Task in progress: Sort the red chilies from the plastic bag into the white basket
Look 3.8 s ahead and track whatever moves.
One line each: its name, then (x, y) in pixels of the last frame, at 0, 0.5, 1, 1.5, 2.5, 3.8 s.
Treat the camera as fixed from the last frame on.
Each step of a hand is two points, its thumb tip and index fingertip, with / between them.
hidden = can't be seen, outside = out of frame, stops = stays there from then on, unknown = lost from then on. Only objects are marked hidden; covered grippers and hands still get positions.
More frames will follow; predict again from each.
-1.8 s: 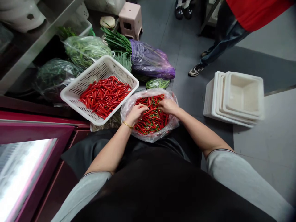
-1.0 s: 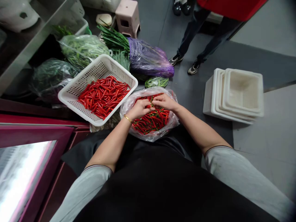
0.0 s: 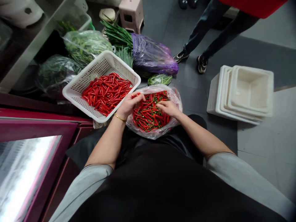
bunch of red chilies: (136, 96) (136, 103) (139, 105) (142, 108) (136, 109) (146, 120)
left hand: (144, 98)/(145, 104) (145, 104)/(140, 108) (146, 107)/(141, 110) (150, 109)/(146, 111) (144, 111)/(142, 112) (151, 120)/(151, 120)
right hand: (154, 107)/(156, 109) (150, 114)/(152, 112) (155, 115)/(155, 115) (152, 109)/(154, 108) (152, 111)/(153, 111) (150, 115)/(153, 118)

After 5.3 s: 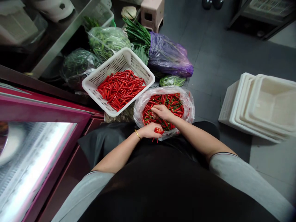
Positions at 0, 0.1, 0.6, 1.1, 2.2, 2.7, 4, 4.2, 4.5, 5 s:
bunch of red chilies: (158, 131) (160, 133) (153, 121) (159, 106) hidden (161, 101) (116, 82) hidden hidden hidden
left hand: (161, 135)/(160, 135) (160, 138)/(160, 137) (160, 125)/(157, 122) (161, 109)/(160, 107) unknown
right hand: (149, 111)/(151, 113) (145, 114)/(146, 108) (168, 108)/(162, 104) (168, 107)/(168, 107) (162, 109)/(163, 108) (168, 103)/(169, 106) (172, 109)/(172, 112) (175, 110)/(168, 109) (155, 116)/(154, 116) (167, 109)/(168, 107)

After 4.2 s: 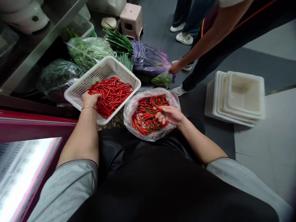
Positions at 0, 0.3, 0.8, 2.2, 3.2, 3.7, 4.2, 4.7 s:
bunch of red chilies: hidden hidden hidden (132, 109) (124, 103) (138, 109) (136, 106) (133, 115)
right hand: (161, 109)/(156, 109) (144, 117)/(143, 118) (155, 110)/(156, 108) (153, 119)/(153, 119) (142, 118)/(144, 114) (143, 108)/(143, 108) (146, 104)/(147, 106) (143, 116)/(144, 116)

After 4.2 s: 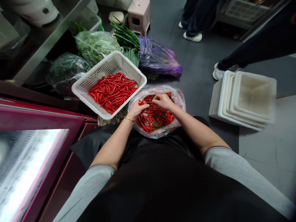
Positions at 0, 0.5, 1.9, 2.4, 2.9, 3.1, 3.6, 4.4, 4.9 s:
bunch of red chilies: (142, 103) (138, 112) (143, 104) (151, 104) (153, 105) (144, 106) (155, 103) (154, 108) (140, 101)
left hand: (149, 106)/(146, 107) (143, 107)/(142, 108) (150, 107)/(145, 107) (158, 108)/(156, 106) (159, 109)/(153, 111) (153, 109)/(149, 110) (164, 107)/(160, 106) (161, 111)/(158, 110) (147, 105)/(145, 102)
right hand: (152, 101)/(153, 103) (147, 113)/(148, 113) (164, 103)/(166, 103) (163, 101)/(163, 105) (156, 118)/(156, 121) (160, 114)/(163, 114) (163, 102)/(162, 103) (158, 107)/(158, 109) (160, 109)/(159, 107)

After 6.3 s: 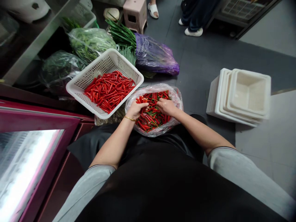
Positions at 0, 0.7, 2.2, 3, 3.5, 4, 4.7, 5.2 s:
bunch of red chilies: (141, 100) (150, 103) hidden hidden hidden hidden hidden hidden
left hand: (149, 104)/(146, 101) (157, 108)/(155, 107) (118, 88)/(112, 76) (146, 100)/(143, 90) (152, 117)/(157, 106) (139, 99)/(141, 98) (151, 99)/(152, 100) unknown
right hand: (158, 106)/(157, 107) (156, 105)/(156, 106) (157, 101)/(160, 101) (155, 99)/(160, 91) (168, 108)/(164, 104) (156, 103)/(156, 104) (155, 98)/(155, 98) (152, 103)/(153, 104)

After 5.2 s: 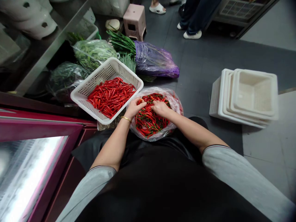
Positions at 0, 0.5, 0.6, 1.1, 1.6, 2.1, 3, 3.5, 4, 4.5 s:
bunch of red chilies: hidden (149, 106) (144, 102) (147, 105) (148, 107) (147, 107) (143, 104) (146, 115) (147, 108) (139, 112)
right hand: (152, 108)/(153, 109) (153, 104)/(152, 105) (153, 106)/(152, 106) (152, 102)/(153, 102) (158, 106)/(158, 106) (152, 106)/(153, 107) (146, 101)/(147, 104) (154, 112)/(153, 110) (151, 103)/(154, 111) (157, 115)/(157, 113)

